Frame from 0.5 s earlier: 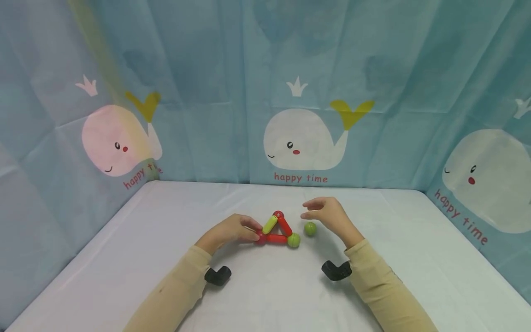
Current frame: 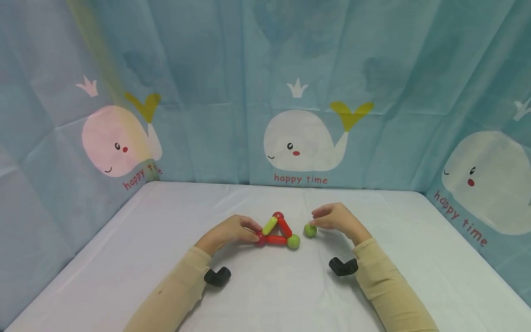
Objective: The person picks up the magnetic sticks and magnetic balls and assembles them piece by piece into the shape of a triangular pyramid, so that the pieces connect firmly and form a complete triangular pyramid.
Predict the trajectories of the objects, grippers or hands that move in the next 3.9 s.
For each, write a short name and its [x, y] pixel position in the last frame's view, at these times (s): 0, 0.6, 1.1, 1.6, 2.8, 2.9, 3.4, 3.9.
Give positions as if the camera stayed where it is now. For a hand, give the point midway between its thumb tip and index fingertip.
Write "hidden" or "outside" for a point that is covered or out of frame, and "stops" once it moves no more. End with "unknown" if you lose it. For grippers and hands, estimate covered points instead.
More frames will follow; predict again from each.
green magnetic ball: [310, 230] [309, 230] [309, 228] [307, 220] [282, 209] [281, 209] [278, 212] [277, 214]
right hand: [307, 220] [306, 228] [305, 226] [302, 217] [276, 208] [274, 209] [270, 211] [269, 213]

